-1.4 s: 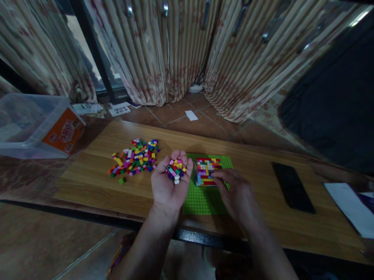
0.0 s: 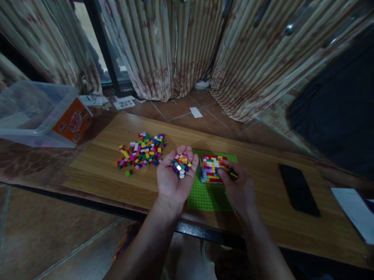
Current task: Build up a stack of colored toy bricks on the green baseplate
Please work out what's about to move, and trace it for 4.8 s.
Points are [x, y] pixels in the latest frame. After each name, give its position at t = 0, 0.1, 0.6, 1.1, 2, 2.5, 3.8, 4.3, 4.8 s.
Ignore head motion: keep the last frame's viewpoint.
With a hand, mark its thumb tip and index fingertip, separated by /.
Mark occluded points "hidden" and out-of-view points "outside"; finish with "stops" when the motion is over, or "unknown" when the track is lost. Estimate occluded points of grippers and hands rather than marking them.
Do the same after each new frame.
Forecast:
handful of colored toy bricks: [181, 165] [181, 164] [188, 166] [192, 169] [186, 168] [185, 172] [178, 170] stops
small white brick: hidden hidden hidden hidden hidden hidden [214, 166] [223, 161] [216, 164]
left hand: [177, 152]/[181, 149] [177, 152]/[180, 149] [184, 151]/[192, 148] [193, 155]/[202, 152] [184, 155]/[190, 154] [185, 159]/[189, 161] [179, 157]/[181, 154] stops
right hand: [220, 169]/[222, 162] [219, 169]/[222, 162] [226, 169]/[222, 163] [198, 176]/[193, 165] [190, 191]/[178, 189] [189, 195]/[179, 196] [220, 175]/[212, 165] [226, 170]/[221, 161] [218, 168]/[221, 158]

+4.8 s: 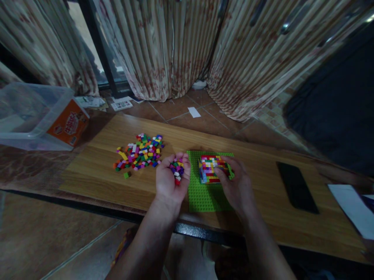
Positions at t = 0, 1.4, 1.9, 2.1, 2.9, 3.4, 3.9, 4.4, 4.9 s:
handful of colored toy bricks: [177, 171] [189, 168] [186, 169] [179, 168] [180, 169] [180, 170] [179, 169] [178, 168] [188, 167]
small yellow brick: hidden [198, 172] [209, 169] [224, 167] [213, 170] [213, 168] hidden hidden hidden
left hand: [177, 157]/[179, 155] [187, 154]/[196, 151] [183, 156]/[189, 152] [176, 156]/[180, 154] [178, 156]/[181, 155] [177, 155]/[180, 154] [177, 155]/[179, 154] [176, 155]/[179, 153] [184, 155]/[191, 149]
right hand: [217, 168]/[220, 158] [199, 177]/[195, 169] [213, 170]/[208, 170] [226, 168]/[223, 168] [215, 173]/[215, 174] [216, 170]/[218, 163] [214, 171]/[214, 164] [210, 183]/[217, 150] [206, 178]/[215, 146]

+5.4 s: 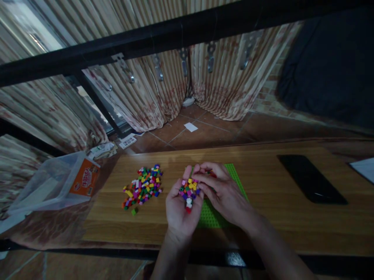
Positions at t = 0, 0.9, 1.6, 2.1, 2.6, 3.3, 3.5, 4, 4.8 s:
handful of colored toy bricks: [189, 191] [187, 194] [180, 196] [179, 196] [180, 197] [179, 196] [179, 196] [180, 195] [190, 196]
small pink brick: hidden [202, 177] [201, 187] [200, 187] [204, 184] hidden hidden hidden hidden
left hand: [184, 180]/[189, 167] [181, 180]/[187, 170] [177, 184]/[179, 182] [176, 184]/[178, 181] [176, 184]/[178, 181] [175, 183]/[177, 181] [175, 183]/[177, 181] [174, 181]/[178, 177] [185, 181]/[194, 171]
right hand: [200, 185]/[189, 178] [206, 177]/[201, 177] [205, 188]/[200, 189] [204, 188]/[203, 190] [204, 182]/[207, 174] [206, 182]/[206, 174] [204, 184]/[206, 173] [203, 184]/[204, 175] [198, 190]/[195, 181]

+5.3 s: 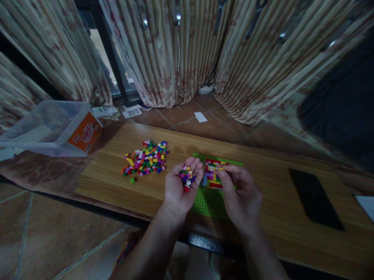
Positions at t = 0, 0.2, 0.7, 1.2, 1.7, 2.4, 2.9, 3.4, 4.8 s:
small yellow brick: [220, 170] [222, 171] [209, 175] [208, 177] [207, 177] [207, 176] [208, 178] [209, 177] hidden
left hand: [186, 164]/[191, 160] [181, 163]/[186, 161] [184, 164]/[189, 162] [184, 165]/[189, 163] [185, 165]/[188, 163] [185, 165]/[189, 163] [189, 166]/[193, 165] [187, 165]/[191, 164] [183, 158]/[193, 152]
right hand: [220, 172]/[220, 171] [224, 174]/[224, 173] [215, 179]/[206, 177] [211, 179]/[205, 175] [210, 179]/[205, 176] [210, 179]/[206, 175] [213, 179]/[208, 176] [211, 174]/[211, 168] [214, 174]/[212, 170]

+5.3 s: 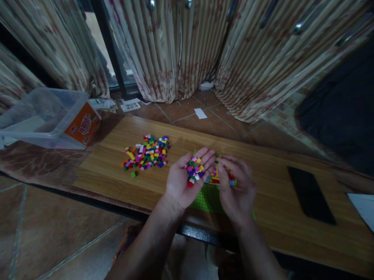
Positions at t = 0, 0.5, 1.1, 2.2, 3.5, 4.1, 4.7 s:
handful of colored toy bricks: [195, 170] [200, 177] [180, 170] [183, 171] [197, 172] [186, 170] [186, 171]
small yellow brick: hidden [206, 168] [220, 163] [209, 172] hidden hidden hidden
small yellow brick: hidden hidden hidden hidden [207, 167] [228, 164] [222, 174]
left hand: [194, 155]/[207, 150] [201, 160]/[210, 156] [180, 158]/[184, 155] [182, 158]/[187, 156] [195, 156]/[208, 148] [184, 156]/[191, 150] [186, 160]/[192, 157]
right hand: [221, 169]/[216, 162] [210, 171]/[202, 164] [222, 167]/[219, 162] [211, 174]/[209, 173] [209, 172]/[204, 160] [232, 168]/[226, 164] [225, 176]/[219, 172]

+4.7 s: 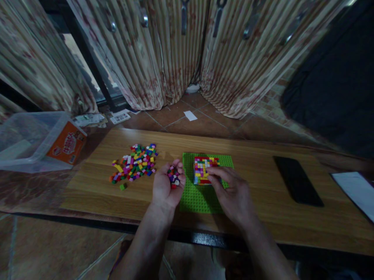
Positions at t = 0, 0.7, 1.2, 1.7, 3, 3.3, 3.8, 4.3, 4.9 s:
handful of colored toy bricks: [174, 177] [187, 187] [188, 186] [188, 186] [183, 180] [184, 181] [183, 179] [181, 178] [182, 184]
small yellow brick: [207, 174] [196, 177] [196, 178] [196, 179] hidden hidden hidden hidden hidden
small yellow brick: hidden hidden hidden hidden hidden hidden [187, 176] [197, 169] [199, 177]
left hand: [173, 165]/[177, 162] [186, 173]/[191, 174] [187, 174]/[191, 174] [187, 174]/[191, 174] [184, 163]/[195, 155] [185, 165]/[197, 157] [183, 164]/[194, 155] [179, 163]/[187, 157] [183, 170]/[187, 171]
right hand: [210, 176]/[204, 173] [199, 178]/[197, 180] [200, 181]/[197, 180] [199, 182]/[196, 181] [192, 179]/[184, 172] [194, 175]/[187, 173] [193, 179]/[184, 172] [201, 173]/[196, 170] [203, 179]/[200, 177]

